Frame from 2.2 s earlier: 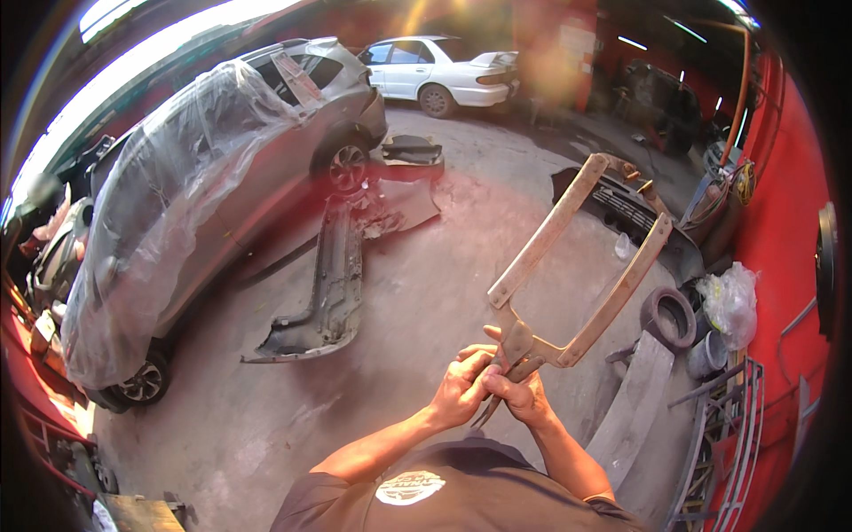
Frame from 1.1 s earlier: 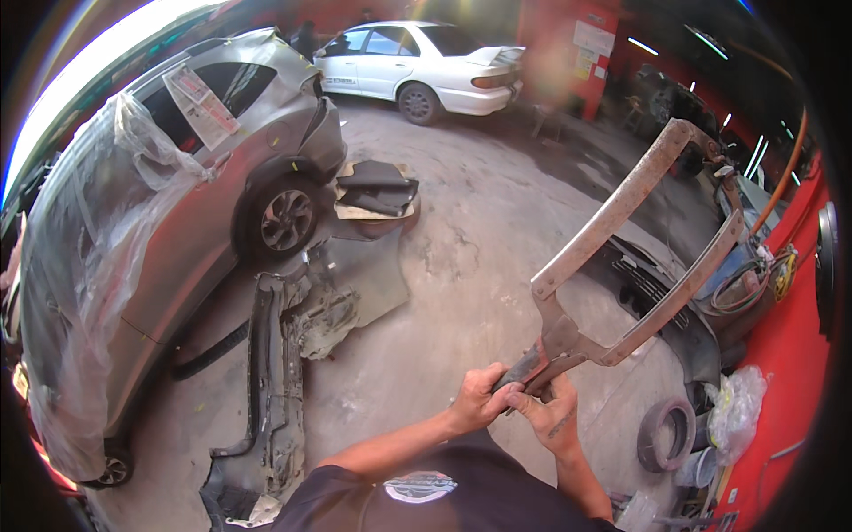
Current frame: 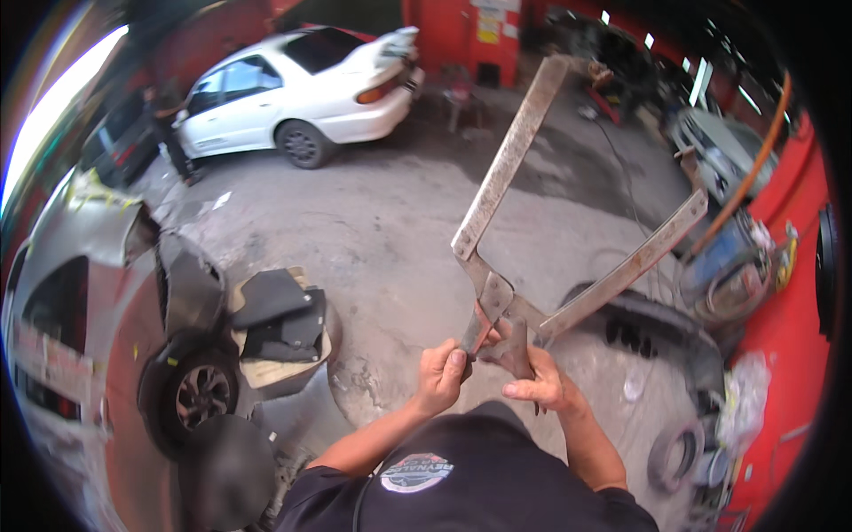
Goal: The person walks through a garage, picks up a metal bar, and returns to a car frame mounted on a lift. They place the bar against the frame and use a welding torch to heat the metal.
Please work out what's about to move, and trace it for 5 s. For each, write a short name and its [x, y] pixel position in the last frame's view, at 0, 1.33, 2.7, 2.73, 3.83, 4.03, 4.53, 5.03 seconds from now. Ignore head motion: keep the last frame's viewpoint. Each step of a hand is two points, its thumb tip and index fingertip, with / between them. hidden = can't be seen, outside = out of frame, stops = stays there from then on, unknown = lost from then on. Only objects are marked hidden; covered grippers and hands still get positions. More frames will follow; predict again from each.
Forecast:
long-reach locking C-clamp pliers: [513, 309] [542, 129] [550, 99] [550, 97] [566, 72] [571, 74] [584, 75] [595, 82]
left hand: [462, 352]/[468, 366] [509, 110]/[506, 107] [531, 91]/[528, 90] [532, 91]/[530, 90] [557, 67]/[556, 65] [565, 70]/[565, 70] [577, 71]/[576, 71] [581, 80]/[581, 81]
right hand: [509, 391]/[487, 340] [540, 139]/[539, 136] [555, 101]/[549, 101] [556, 99]/[549, 100] [567, 74]/[565, 77] [572, 76]/[570, 78] [587, 75]/[584, 77] [595, 81]/[595, 83]

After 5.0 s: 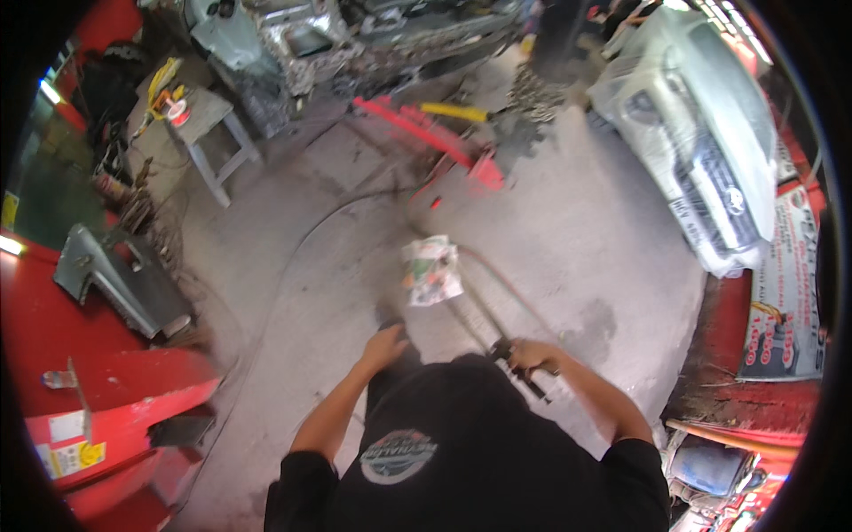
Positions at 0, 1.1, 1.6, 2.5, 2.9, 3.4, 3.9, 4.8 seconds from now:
long-reach locking C-clamp pliers: [493, 332] [425, 154] [420, 165] [407, 140] [400, 123] [399, 122] [397, 108] [396, 105]
left hand: [406, 345]/[402, 327] [468, 203]/[469, 207] [408, 154]/[409, 159] [407, 134]/[409, 129] [402, 119]/[403, 115] [403, 115]/[401, 106] [400, 101]/[393, 87] [394, 99]/[390, 87]
right hand: [512, 365]/[498, 352] [432, 165]/[422, 169] [425, 179]/[421, 183] [414, 169]/[408, 163] [407, 150]/[400, 141] [402, 154]/[398, 152] [394, 131]/[390, 127] [387, 127]/[386, 112]

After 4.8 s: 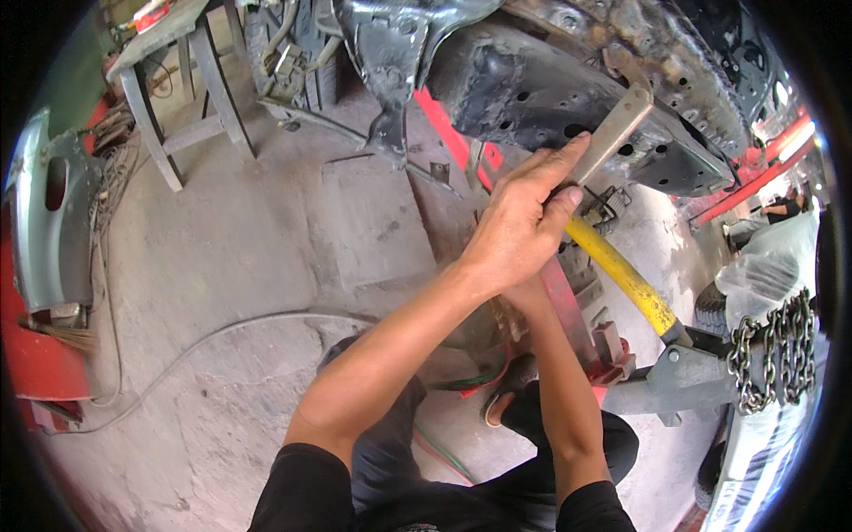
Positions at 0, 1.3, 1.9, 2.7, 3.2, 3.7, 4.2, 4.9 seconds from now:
long-reach locking C-clamp pliers: [546, 206] [552, 226] [557, 225] [559, 221] [555, 219] [558, 220] [564, 222] [557, 216]
left hand: [567, 191]/[573, 142] [524, 138]/[524, 123] [529, 136]/[531, 129] [497, 265]/[508, 266] [489, 260]/[502, 274] [489, 258]/[504, 274] [496, 266]/[511, 284] [490, 266]/[503, 285]
right hand: [479, 244]/[499, 200] [519, 247]/[525, 198] [521, 247]/[516, 228] [519, 239]/[516, 221] [509, 235]/[510, 219] [513, 238]/[514, 219] [519, 242]/[516, 223] [512, 238]/[512, 214]

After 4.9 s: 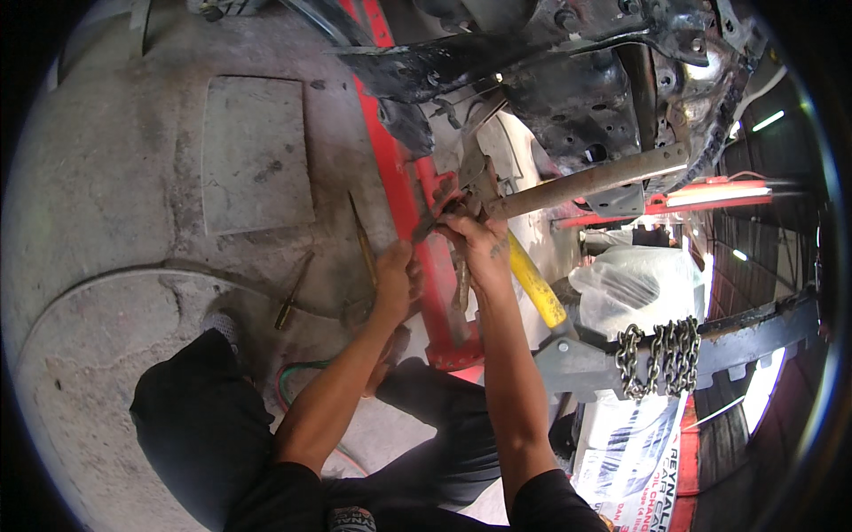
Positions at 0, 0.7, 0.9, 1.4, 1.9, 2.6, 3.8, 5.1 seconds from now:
long-reach locking C-clamp pliers: [498, 206] [474, 186] [471, 189] [468, 152] [506, 149] [438, 131] [431, 134] [452, 174]
left hand: [401, 238]/[411, 261] [381, 214]/[398, 237] [377, 217]/[390, 241] [535, 178]/[519, 160] [635, 100]/[647, 80] [549, 170]/[558, 135] [373, 217]/[373, 208] [369, 210]/[383, 222]
right hand: [453, 217]/[457, 192] [427, 208]/[428, 192] [421, 208]/[420, 193] [414, 198]/[416, 178] [402, 192]/[430, 150] [404, 193]/[432, 151] [403, 184]/[424, 143] [412, 178]/[417, 169]

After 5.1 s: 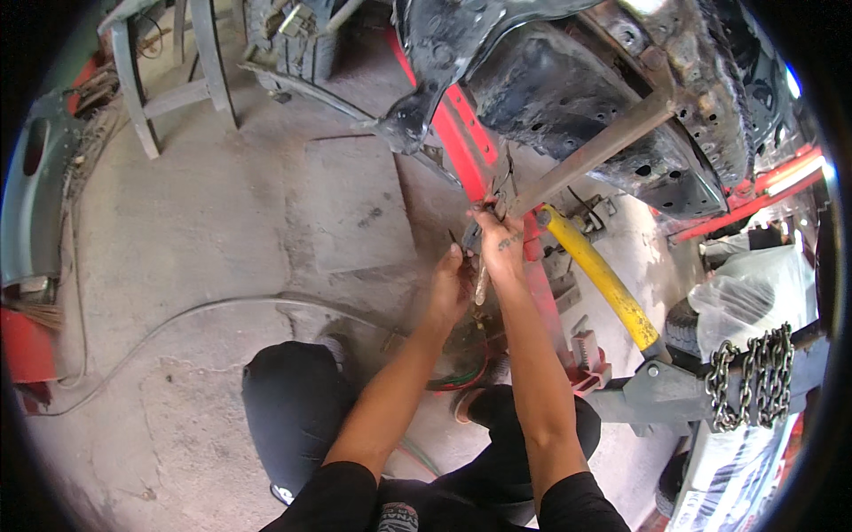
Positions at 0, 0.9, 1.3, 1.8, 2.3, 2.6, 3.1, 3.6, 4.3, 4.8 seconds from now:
long-reach locking C-clamp pliers: [519, 202] [537, 201] stops
left hand: [452, 244]/[466, 255] [456, 237]/[472, 253] [449, 233]/[467, 246] [446, 231]/[461, 245] [446, 231]/[461, 245] [447, 234]/[463, 250] [454, 237]/[471, 238] [480, 271]/[460, 229] [457, 248]/[463, 236] [450, 232]/[464, 246]

